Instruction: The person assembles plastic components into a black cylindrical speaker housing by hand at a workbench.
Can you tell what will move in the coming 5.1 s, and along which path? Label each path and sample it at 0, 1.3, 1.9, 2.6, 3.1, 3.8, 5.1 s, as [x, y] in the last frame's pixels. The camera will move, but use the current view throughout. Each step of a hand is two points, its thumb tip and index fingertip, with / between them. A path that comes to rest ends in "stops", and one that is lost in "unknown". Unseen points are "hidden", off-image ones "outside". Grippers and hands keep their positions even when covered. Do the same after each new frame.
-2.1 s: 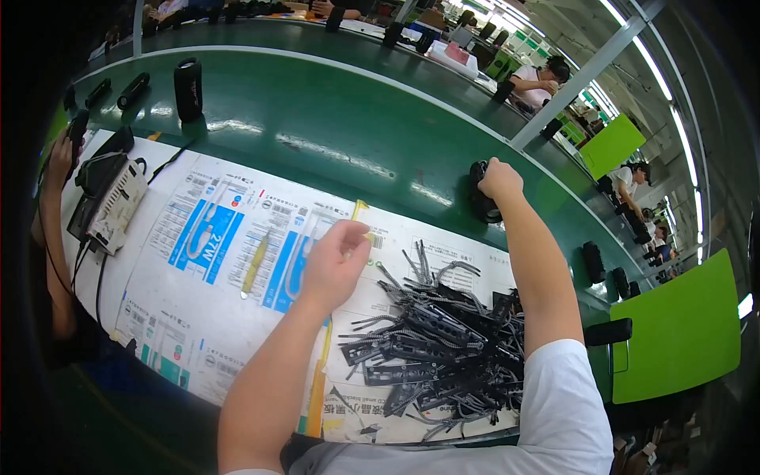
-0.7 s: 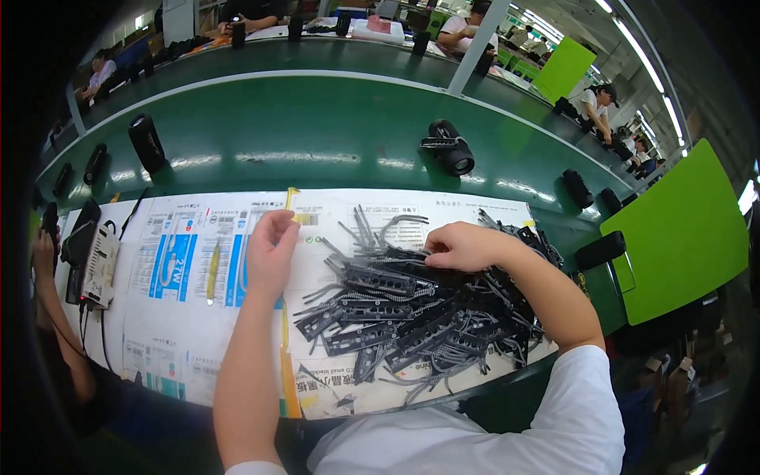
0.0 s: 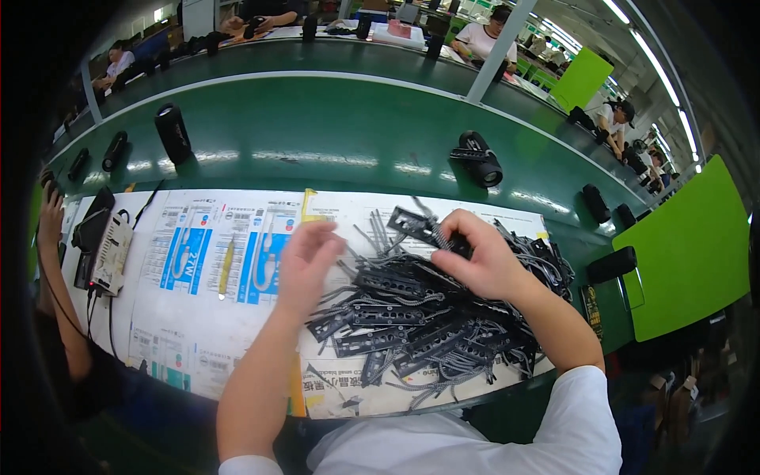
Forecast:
black cylindrical speaker: [173, 134] [173, 134] [173, 134] [173, 134] [235, 121] [326, 171] [285, 284]
black plastic panel with cord: [427, 232] [355, 238] [467, 174] [591, 234] [594, 271] [548, 254] [533, 267]
left hand: [332, 242]/[329, 226] [318, 238]/[314, 221] [316, 230]/[321, 216] [296, 214]/[288, 189] [229, 123]/[201, 102] [274, 173]/[245, 141] [262, 279]/[252, 258]
right hand: [437, 258]/[448, 241] [397, 228]/[387, 196] [484, 165]/[435, 161] [594, 261]/[570, 232] [596, 276]/[590, 253] [556, 277]/[528, 250] [539, 296]/[511, 265]

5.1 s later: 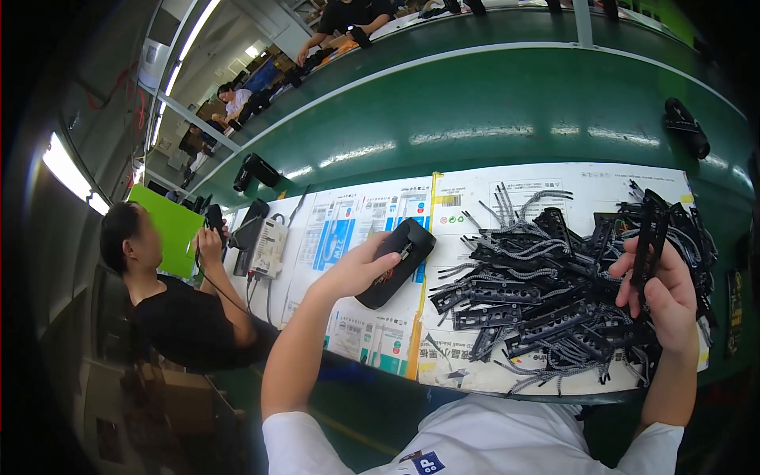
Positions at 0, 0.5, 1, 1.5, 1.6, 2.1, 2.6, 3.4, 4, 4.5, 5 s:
black cylindrical speaker: [395, 262] [404, 221] [407, 237] [395, 243] [395, 241] [387, 243] [382, 243] [378, 230] [394, 220] [391, 222] [401, 195]
black plastic panel with cord: [650, 242] [659, 226] [550, 242] [450, 233] [449, 232] [453, 227] [442, 228] [422, 220] hidden hidden hidden
left hand: [397, 258]/[393, 240] [377, 207]/[414, 202] [427, 218]/[443, 195] [428, 227]/[432, 200] [428, 227]/[433, 201] [445, 229]/[438, 205] [422, 224]/[428, 200] [399, 218]/[390, 200] [377, 212]/[402, 188] [362, 219]/[400, 192] [384, 210]/[393, 191]
right hand: [651, 283]/[630, 239] [661, 257]/[643, 220] [565, 282]/[560, 235] [465, 267]/[451, 228] [466, 265]/[452, 227] [467, 265]/[454, 227] [474, 267]/[459, 257] [416, 233]/[420, 213] [475, 200]/[464, 192] [427, 222]/[414, 202] [413, 194]/[423, 192]

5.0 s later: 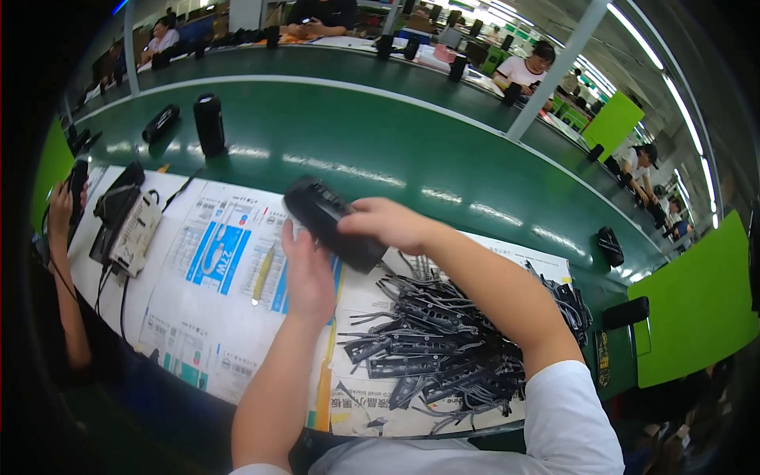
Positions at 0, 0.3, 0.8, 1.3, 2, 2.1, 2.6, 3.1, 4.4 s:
black cylindrical speaker: [335, 224] [409, 169] [443, 173] [451, 178] [469, 182] [470, 182] [479, 186] [490, 188] [550, 215]
left hand: [298, 233]/[304, 213] [309, 230]/[297, 212] [331, 238]/[323, 216] [340, 252]/[337, 228] [355, 256]/[356, 238] [357, 256]/[358, 240] [362, 260]/[364, 245] [361, 259]/[363, 245] [341, 257]/[340, 240]
right hand: [341, 225]/[338, 224] [407, 166]/[412, 173] [431, 170]/[457, 177] [444, 235]/[443, 226] [465, 177]/[467, 168] [469, 176]/[471, 170] [481, 185]/[489, 178] [493, 182]/[501, 174] [601, 269]/[581, 253]

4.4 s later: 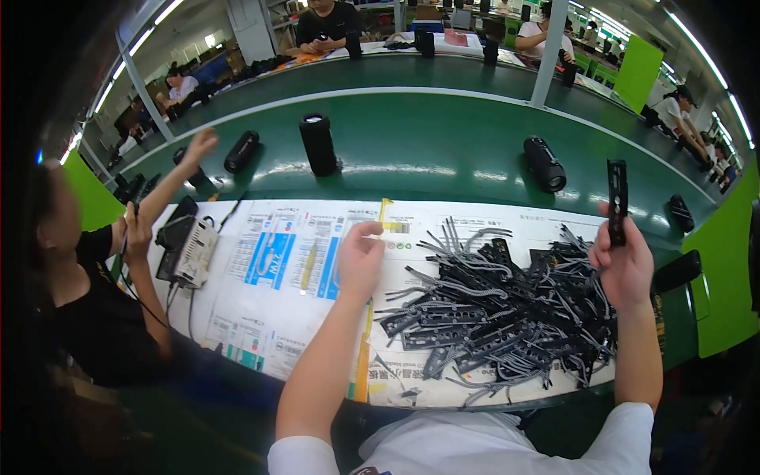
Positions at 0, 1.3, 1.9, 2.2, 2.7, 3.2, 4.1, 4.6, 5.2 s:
black cylindrical speaker: [318, 145] [365, 199] [426, 244] [413, 246] [405, 246] [403, 247] [399, 250] [398, 246] [397, 243]
black plastic panel with cord: [617, 203] [640, 254] [439, 241] [429, 243] [425, 243] [423, 243] [418, 245] [415, 241] [403, 248]
left hand: [381, 244]/[379, 229] [333, 179]/[367, 176] [405, 234]/[400, 210] [399, 240]/[397, 216] [413, 241]/[399, 220] [410, 238]/[394, 217] [407, 237]/[397, 221] [401, 233]/[394, 213] [394, 236]/[392, 216]
right hand: [629, 218]/[604, 204] [633, 275]/[628, 248] [474, 288]/[468, 249] [444, 278]/[434, 243] [440, 279]/[429, 244] [448, 282]/[438, 247] [451, 277]/[440, 252] [451, 271]/[439, 259] [409, 252]/[406, 242]

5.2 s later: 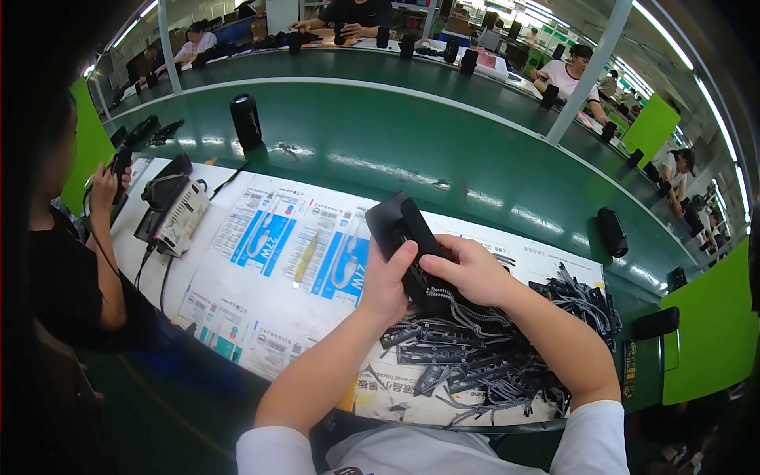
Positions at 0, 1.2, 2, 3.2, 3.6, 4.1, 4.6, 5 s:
black cylindrical speaker: [412, 252] [376, 235] [410, 189] [506, 178] stops
black plastic panel with cord: hidden hidden hidden hidden hidden hidden [633, 260] [631, 277]
left hand: [410, 244]/[407, 222] [346, 219]/[379, 202] [350, 213]/[331, 199] [388, 224]/[383, 215] [389, 226]/[385, 226] [388, 227]/[386, 230] [386, 232]/[383, 235] [382, 232]/[377, 237]
right hand: [423, 263]/[416, 252] [429, 231]/[421, 225] [409, 192]/[415, 198] [498, 241]/[501, 240] [491, 314]/[500, 310] [492, 315]/[500, 304] [641, 275]/[638, 241] [641, 286]/[621, 258]

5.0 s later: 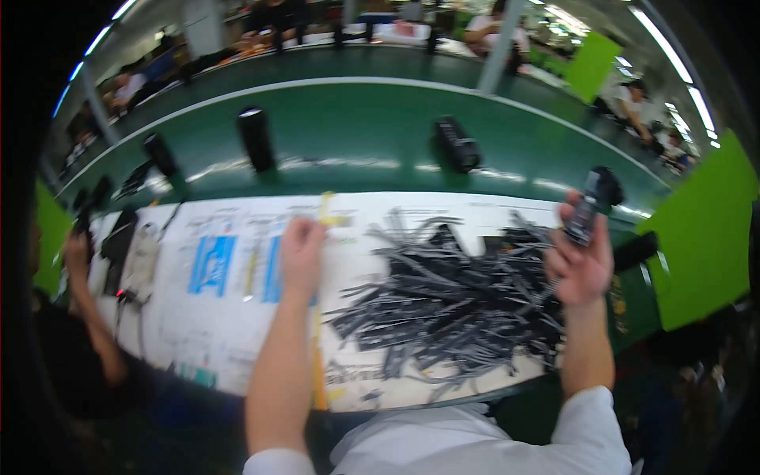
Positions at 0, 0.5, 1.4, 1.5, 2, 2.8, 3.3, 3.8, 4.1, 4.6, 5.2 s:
black cylindrical speaker: [256, 139] [256, 139] [251, 169] [249, 186] [288, 202] [350, 235] [349, 233] [349, 235] [345, 238] [355, 232] [338, 241]
black plastic panel with cord: [585, 208] [605, 265] [589, 274] [586, 277] [573, 260] [388, 236] [347, 233] [350, 228] [341, 232] [356, 235] [346, 240]
left hand: [317, 227]/[315, 234] [281, 190]/[270, 175] [273, 173]/[249, 149] [268, 192]/[248, 163] [298, 189]/[298, 190] [313, 221]/[320, 211] [309, 222]/[312, 209] [334, 221]/[314, 213] [324, 222]/[313, 213] [334, 222]/[324, 200] [334, 221]/[319, 206]
right hand: [600, 215]/[568, 190] [608, 277]/[584, 250] [593, 281]/[567, 267] [596, 278]/[565, 268] [578, 280]/[559, 253] [409, 264]/[395, 226] [363, 251]/[351, 221] [360, 251]/[346, 221] [368, 257]/[354, 238] [369, 237]/[363, 212] [358, 247]/[367, 232]

